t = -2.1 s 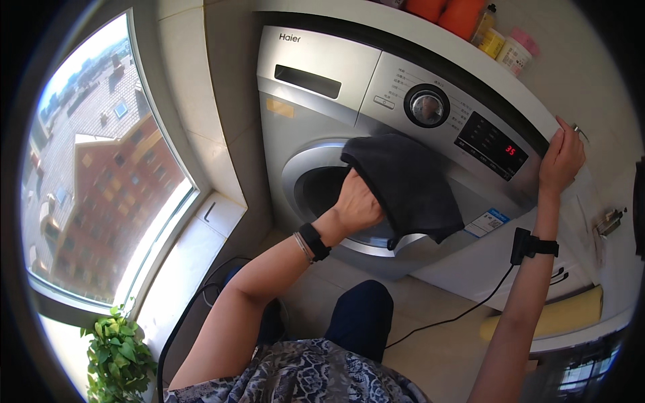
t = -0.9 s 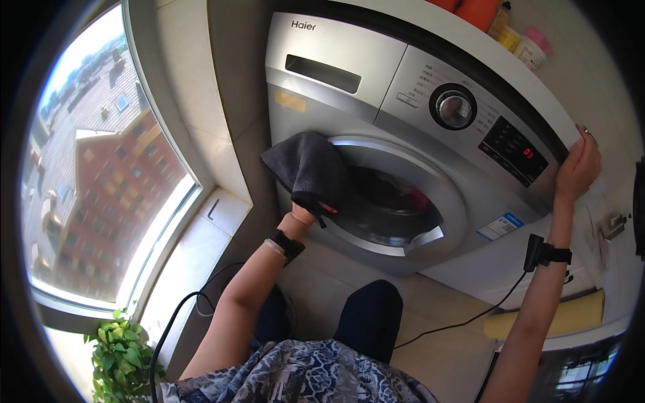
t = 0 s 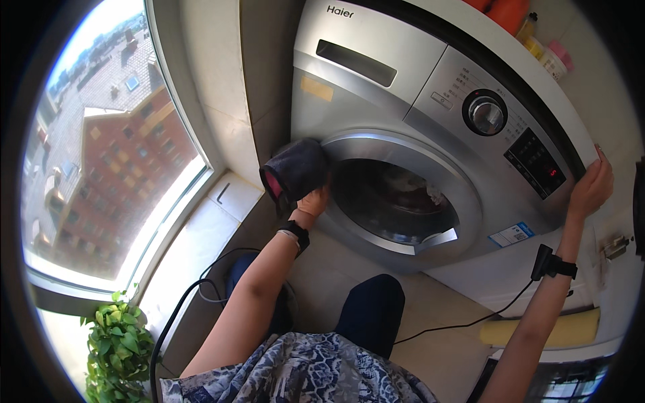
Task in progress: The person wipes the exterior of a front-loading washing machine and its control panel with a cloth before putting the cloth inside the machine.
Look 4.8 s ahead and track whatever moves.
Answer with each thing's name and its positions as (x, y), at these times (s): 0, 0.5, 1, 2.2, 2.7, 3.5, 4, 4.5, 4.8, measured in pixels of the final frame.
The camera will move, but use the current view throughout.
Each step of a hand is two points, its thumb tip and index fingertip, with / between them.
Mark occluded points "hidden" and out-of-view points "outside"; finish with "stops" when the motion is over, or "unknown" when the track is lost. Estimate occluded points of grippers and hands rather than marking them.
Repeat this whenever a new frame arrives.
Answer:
dark gray and pink cleaning cloth: (295, 171) (393, 186) (334, 185) (430, 206) (391, 170) (459, 207) (456, 223) (458, 206) (455, 187)
left hand: (333, 185)/(335, 167) (414, 202)/(419, 178) (366, 199)/(368, 175) (431, 220)/(441, 188) (413, 189)/(418, 165) (434, 212)/(453, 196) (447, 239)/(461, 225) (434, 212)/(453, 199) (431, 205)/(451, 188)
right hand: (600, 163)/(599, 151) (601, 163)/(600, 150) (600, 162)/(599, 147) (600, 163)/(599, 148) (595, 160)/(594, 146) (592, 164)/(596, 156) (595, 164)/(598, 161) (592, 175)/(600, 165) (464, 223)/(473, 205)

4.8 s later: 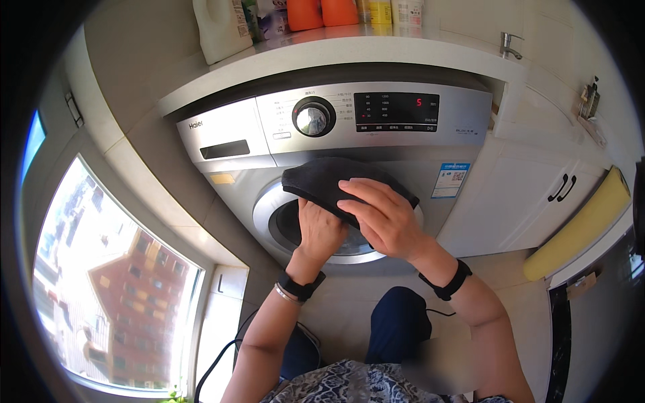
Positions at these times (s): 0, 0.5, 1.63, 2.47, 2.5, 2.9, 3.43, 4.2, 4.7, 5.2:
dark gray and pink cleaning cloth: (341, 185) (394, 192) (390, 198) (406, 208) (395, 202) (415, 231) (404, 217) (395, 213) (421, 245) (432, 184)
left hand: (345, 210)/(348, 186) (283, 196)/(291, 183) (286, 201)/(278, 175) (283, 202)/(274, 177) (283, 202)/(273, 177) (288, 201)/(277, 175) (287, 203)/(276, 177) (283, 202)/(272, 178) (277, 203)/(267, 178) (278, 205)/(267, 180)
right hand: (359, 210)/(346, 192) (384, 215)/(374, 192) (375, 203)/(365, 179) (400, 208)/(392, 191) (391, 203)/(380, 186) (423, 229)/(423, 212) (412, 213)/(411, 197) (400, 212)/(406, 196) (428, 241)/(438, 233) (421, 185)/(435, 164)

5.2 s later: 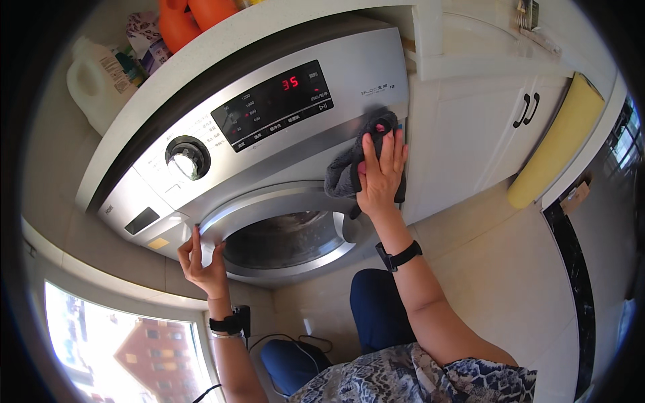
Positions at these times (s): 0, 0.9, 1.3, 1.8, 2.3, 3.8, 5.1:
dark gray and pink cleaning cloth: (365, 161) (359, 100) (383, 178) (358, 112) (351, 98) (382, 234) (363, 260)
left hand: (220, 245)/(196, 227) (217, 245)/(196, 228) (219, 243)/(196, 227) (219, 245)/(196, 228) (220, 243)/(197, 227) (209, 246)/(189, 229) (206, 249)/(185, 234)
right hand: (354, 167)/(359, 138) (338, 112)/(330, 69) (371, 180)/(368, 157) (337, 129)/(331, 88) (327, 111)/(327, 61) (388, 224)/(406, 218) (381, 238)/(368, 234)

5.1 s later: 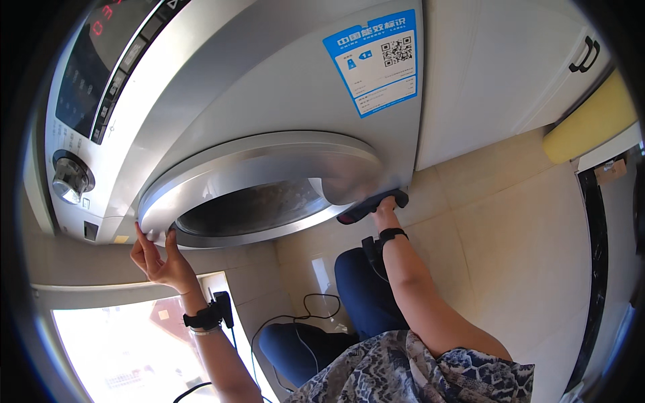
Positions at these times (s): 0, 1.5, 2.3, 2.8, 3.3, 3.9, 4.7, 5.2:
dark gray and pink cleaning cloth: (372, 205) (322, 213) (340, 235) (359, 205) (353, 193) (363, 213) (353, 226) (354, 233)
left hand: (169, 232)/(139, 224) (180, 220)/(143, 214) (182, 226)/(147, 219) (337, 240)/(335, 226) (332, 234)/(327, 221) (277, 225)/(283, 233) (294, 244)/(297, 224) (288, 223)/(283, 217)
right hand: (394, 179)/(379, 173) (328, 194)/(314, 193) (334, 214)/(322, 221) (357, 209)/(357, 189) (362, 200)/(349, 190) (367, 206)/(372, 194) (355, 205)/(361, 209) (352, 206)/(356, 208)

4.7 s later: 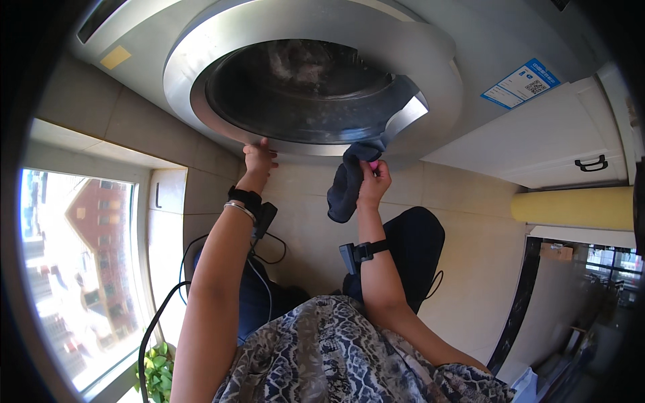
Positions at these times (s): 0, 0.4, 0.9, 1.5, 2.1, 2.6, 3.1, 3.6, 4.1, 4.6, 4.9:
dark gray and pink cleaning cloth: (352, 178) (343, 186) (363, 178) (364, 182) (367, 182) (369, 179) (372, 168) (287, 171) (353, 156) (289, 153) (336, 153)
left hand: (265, 173)/(275, 155) (273, 149)/(265, 142) (269, 144)/(263, 140) (266, 146)/(256, 141) (267, 144)/(256, 138) (266, 146)/(258, 138) (264, 140)/(265, 146) (287, 157)/(293, 161) (350, 156)/(330, 159) (291, 149)/(274, 155) (328, 147)/(314, 155)
right hand: (363, 160)/(368, 166) (354, 160)/(357, 164) (372, 157)/(373, 155) (375, 159)/(372, 158) (378, 159)/(376, 163) (380, 159)/(379, 167) (393, 153)/(387, 158) (289, 182)/(288, 161) (397, 164)/(396, 150) (411, 173)/(409, 163) (410, 169)/(408, 160)

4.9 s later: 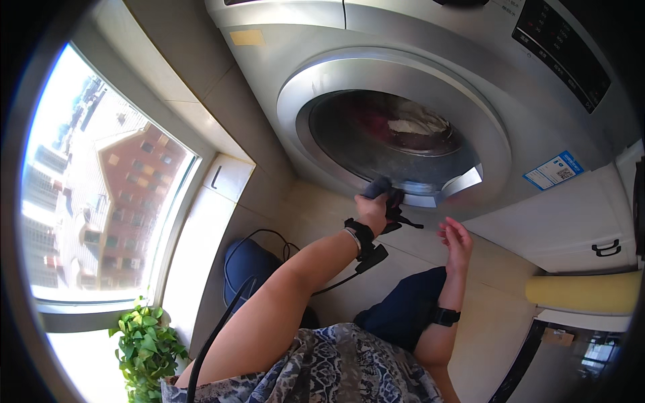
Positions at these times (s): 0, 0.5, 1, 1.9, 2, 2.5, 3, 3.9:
dark gray and pink cleaning cloth: (385, 197) (291, 140) (305, 106) (377, 170) (353, 152) (401, 161) (423, 142) (415, 144)
left hand: (380, 190)/(365, 194) (299, 140)/(281, 133) (334, 109)/(318, 106) (378, 181)/(394, 173) (357, 173)/(370, 167) (399, 173)/(411, 159) (417, 120)/(421, 111) (411, 140)/(405, 133)
right hand: (447, 226)/(447, 218) (441, 219)/(440, 213) (441, 221)/(440, 215) (433, 224)/(432, 218) (430, 223)/(429, 216) (442, 237)/(440, 229) (441, 233)/(439, 226) (433, 234)/(431, 227)

